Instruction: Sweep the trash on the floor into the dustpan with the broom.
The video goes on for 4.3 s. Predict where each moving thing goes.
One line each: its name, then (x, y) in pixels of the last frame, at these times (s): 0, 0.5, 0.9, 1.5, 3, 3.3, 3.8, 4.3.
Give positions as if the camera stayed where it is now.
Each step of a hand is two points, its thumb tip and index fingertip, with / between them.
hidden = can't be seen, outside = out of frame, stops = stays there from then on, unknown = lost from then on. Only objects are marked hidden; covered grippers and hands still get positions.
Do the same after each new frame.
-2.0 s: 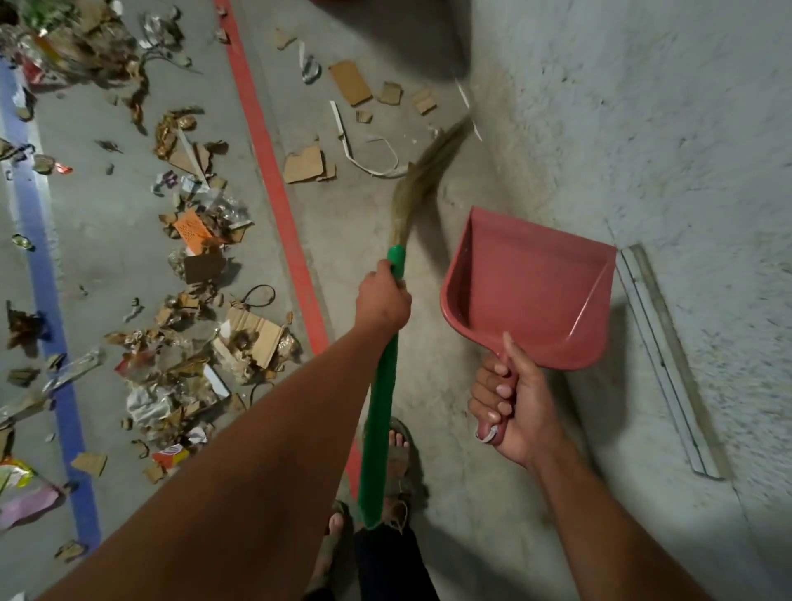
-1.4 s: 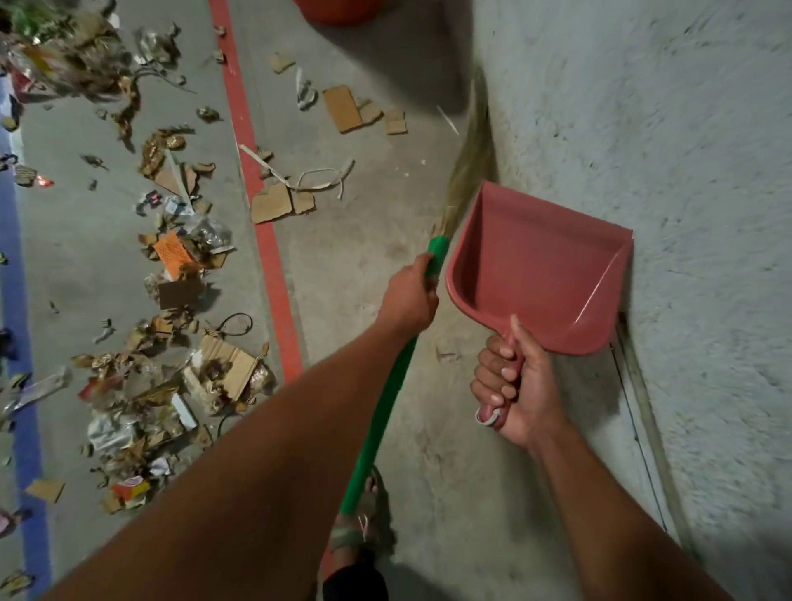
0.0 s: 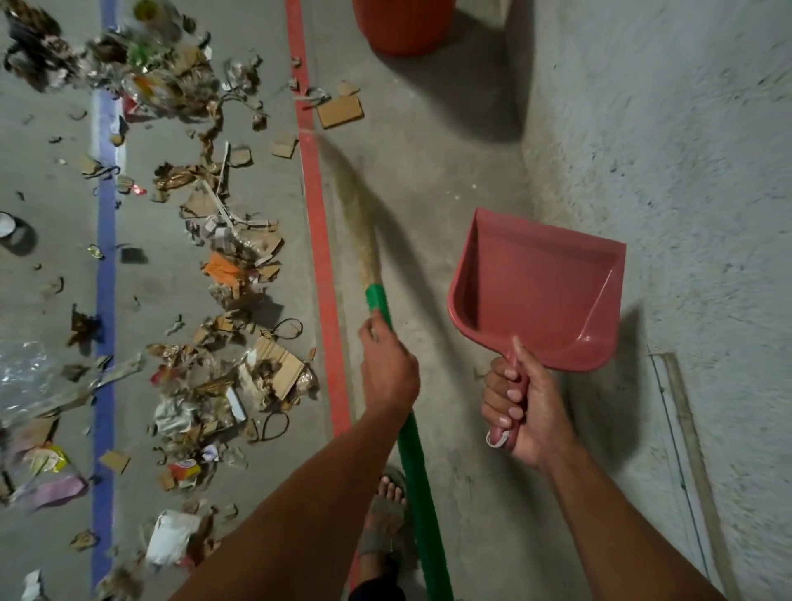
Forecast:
grass broom with green handle: (377, 301) (338, 341) (443, 229) (463, 153) (328, 123) (259, 160) (275, 192) (271, 233)
pink plastic dustpan: (540, 291) (555, 305) (591, 247) (561, 147) (450, 83) (403, 95) (369, 90) (357, 103)
cardboard, paper and plastic trash: (223, 285) (229, 291) (227, 263) (249, 180) (205, 156) (187, 156) (191, 194) (149, 235)
left hand: (394, 344)/(375, 312) (364, 364)/(341, 347) (449, 273)/(440, 238) (461, 177)/(461, 173) (339, 137)/(329, 138) (290, 187)/(268, 176) (293, 213)/(281, 206) (299, 273)/(276, 248)
right hand: (511, 339)/(514, 378) (525, 350)/(528, 387) (558, 301)/(561, 339) (541, 202)/(546, 231) (446, 143)/(461, 169) (402, 149)/(416, 173) (374, 145)/(390, 167) (372, 167)/(396, 192)

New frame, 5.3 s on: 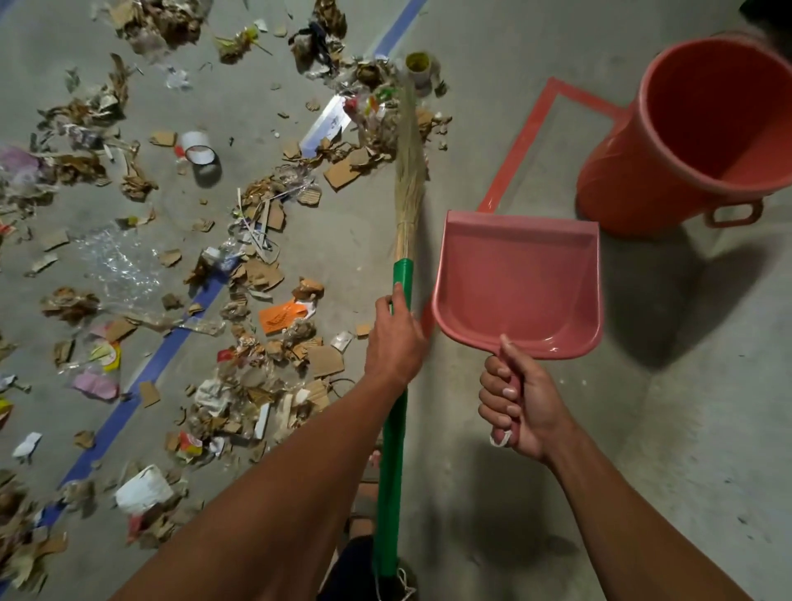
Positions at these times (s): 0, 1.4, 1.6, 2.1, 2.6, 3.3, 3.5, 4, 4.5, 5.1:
grass broom with green handle: (403, 276) (390, 134) (403, 125) (449, 150) (395, 146) (358, 195) (372, 184) (324, 224) (304, 272) (278, 324)
pink plastic dustpan: (520, 285) (515, 93) (517, 79) (532, 79) (511, 71) (504, 105) (495, 94) (454, 129) (404, 160) (379, 232)
cardboard, paper and plastic trash: (260, 273) (306, 152) (306, 132) (296, 159) (287, 135) (269, 182) (259, 177) (227, 217) (168, 252) (116, 293)
left hand: (418, 309)/(397, 282) (406, 143)/(385, 140) (421, 141)/(399, 134) (459, 170)/(443, 156) (415, 169)/(390, 156) (382, 220)/(355, 203) (392, 215)/(369, 196) (349, 242)/(322, 227) (319, 297)/(303, 276) (279, 353)/(277, 330)
right hand: (499, 337)/(508, 378) (504, 138)/(514, 152) (505, 123)/(514, 138) (518, 123)/(529, 140) (502, 118)/(514, 136) (498, 151)/(511, 169) (489, 145)/(503, 163) (455, 178)/(471, 198) (409, 212)/(426, 235) (381, 291)/(399, 320)

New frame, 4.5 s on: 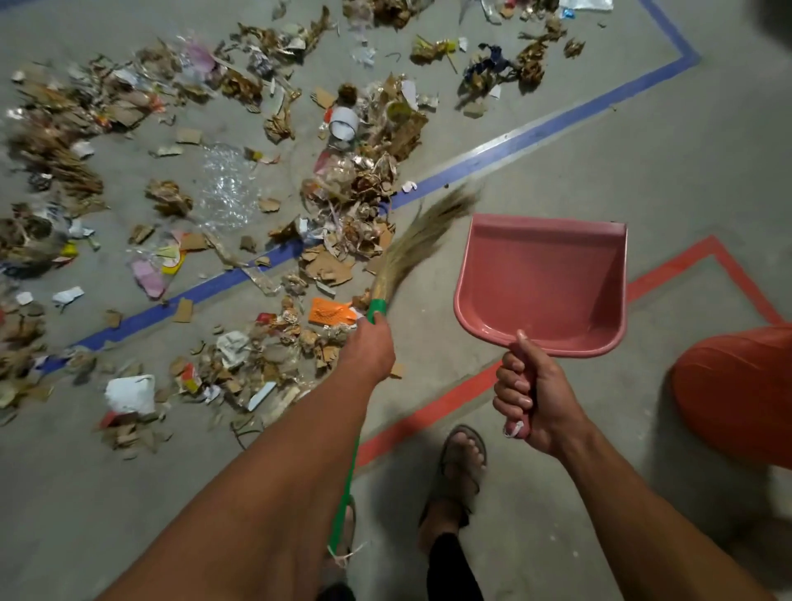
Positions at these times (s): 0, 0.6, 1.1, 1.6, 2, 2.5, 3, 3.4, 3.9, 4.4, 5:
grass broom with green handle: (377, 310) (328, 350) (383, 344) (349, 349) (272, 420) (236, 494) (198, 343) (163, 347) (210, 503) (108, 338) (161, 544)
pink plastic dustpan: (543, 285) (482, 354) (498, 392) (501, 396) (433, 504) outside (286, 506) (252, 472) (290, 561) (228, 550) (223, 583)
cardboard, paper and plastic trash: (272, 229) (210, 248) (221, 254) (217, 254) (176, 287) (83, 319) (126, 278) (86, 267) (90, 286) (54, 265) (11, 293)
left hand: (378, 342)/(374, 312) (314, 381)/(324, 353) (364, 384)/(373, 352) (341, 387)/(338, 350) (251, 456)/(260, 429) (194, 538)/(231, 486) (187, 369)/(196, 344) (153, 389)/(159, 345) (161, 533)/(211, 496) (84, 385)/(103, 338) (107, 590)/(156, 542)
right hand: (516, 334)/(522, 370) (448, 407)/(450, 451) (463, 438)/(461, 482) (463, 438)/(457, 482) (394, 546)/outside outside (256, 542)/(237, 588) (219, 507)/(198, 555) (253, 585)/outside (191, 580)/outside outside

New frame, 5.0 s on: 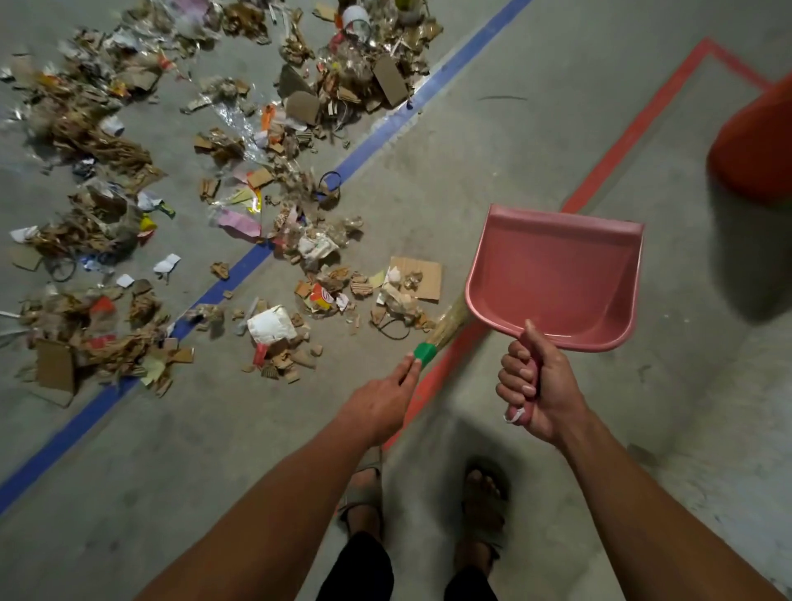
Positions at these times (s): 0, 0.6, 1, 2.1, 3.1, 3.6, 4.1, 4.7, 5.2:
grass broom with green handle: (424, 354) (305, 249) (403, 338) (520, 205) (430, 149) (394, 280) (383, 325) (245, 341) (239, 387)
pink plastic dustpan: (557, 278) (530, 290) (532, 290) (640, 194) (603, 162) (575, 230) (576, 316) (472, 397) (354, 358)
cardboard, paper and plastic trash: (235, 167) (222, 167) (225, 181) (329, 94) (310, 88) (247, 125) (222, 166) (177, 212) (101, 189)
left hand: (399, 401)/(419, 356) (288, 300)/(299, 252) (363, 374)/(395, 335) (498, 228)/(513, 210) (432, 185)/(427, 152) (379, 301)/(389, 280) (364, 358)/(373, 323) (240, 369)/(244, 346) (215, 419)/(235, 386)
right hand: (523, 322)/(525, 358) (500, 335)/(503, 374) (505, 337)/(509, 375) (607, 237)/(613, 265) (581, 207)/(589, 231) (542, 274)/(543, 307) (537, 362)/(541, 404) (444, 438)/(445, 480) (334, 406)/(330, 451)

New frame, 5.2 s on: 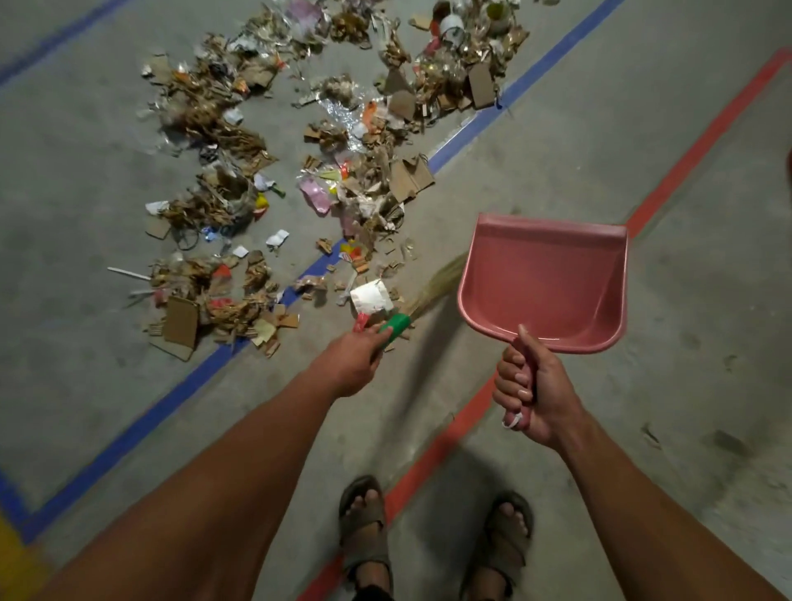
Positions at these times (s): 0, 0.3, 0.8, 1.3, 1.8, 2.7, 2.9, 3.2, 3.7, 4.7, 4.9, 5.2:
grass broom with green handle: (397, 325) (332, 274) (363, 332) (305, 324) (339, 324) (281, 264) (300, 290) (339, 338) (431, 349) (329, 371) (340, 352) (390, 256)
pink plastic dustpan: (544, 283) (512, 300) (497, 298) (481, 336) (476, 297) (417, 216) (415, 201) (462, 209) (469, 199) (443, 202) (445, 219) (465, 206)
cardboard, paper and plastic trash: (316, 142) (304, 160) (276, 140) (280, 171) (270, 150) (293, 112) (299, 114) (321, 120) (335, 132) (328, 118) (332, 131) (343, 119)
left hand: (380, 350)/(391, 325) (329, 297)/(330, 287) (352, 366)/(355, 335) (295, 349)/(302, 333) (319, 352)/(336, 320) (291, 298)/(262, 262) (316, 304)/(287, 293) (362, 359)/(324, 338) (452, 347)/(426, 348) (368, 369)/(324, 376) (369, 356)/(345, 357) (401, 292)/(382, 260)
right hand: (517, 328)/(521, 363) (488, 343)/(492, 377) (473, 345)/(477, 381) (460, 379)/(464, 416) (454, 343)/(458, 380) (412, 268)/(427, 295) (421, 253)/(445, 277) (473, 256)/(504, 273) (481, 242)/(510, 258) (460, 243)/(489, 259) (464, 258)/(490, 272) (479, 245)/(506, 260)

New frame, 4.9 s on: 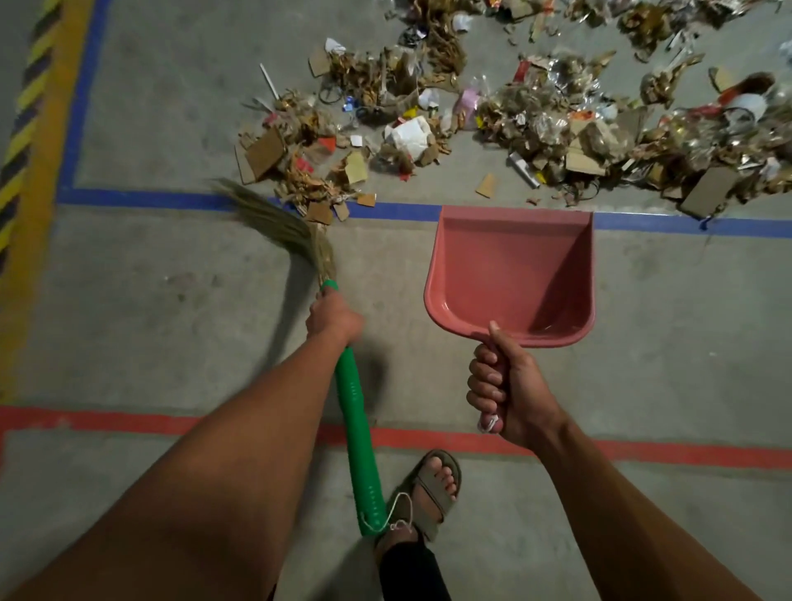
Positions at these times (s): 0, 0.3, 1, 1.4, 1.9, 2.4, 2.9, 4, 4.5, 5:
grass broom with green handle: (329, 291) (443, 258) (415, 310) (513, 240) (438, 237) (265, 222) (233, 220) (300, 186) (502, 157) (521, 125)
pink plastic dustpan: (511, 275) (542, 283) (582, 286) (628, 279) (605, 230) (421, 184) (316, 169) (448, 132) (614, 164) (682, 110)
cardboard, paper and plastic trash: (507, 99) (524, 95) (560, 91) (584, 75) (603, 44) (511, 45) (446, 59) (511, 10) (603, 13) outside
left hand: (345, 317)/(331, 298) (420, 296)/(435, 255) (426, 342)/(408, 306) (489, 279)/(504, 233) (436, 267)/(420, 230) (278, 254)/(255, 229) (242, 242)/(238, 232) (305, 212)/(298, 197) (491, 193)/(487, 161) (492, 163)/(507, 123)
right hand: (489, 325)/(498, 362) (516, 329)/(524, 368) (549, 333)/(553, 374) (588, 325)/(589, 366) (567, 287)/(571, 331) (402, 243)/(411, 284) (305, 218)/(311, 250) (430, 183)/(438, 216) (585, 208)/(593, 244) (641, 160)/(642, 197)

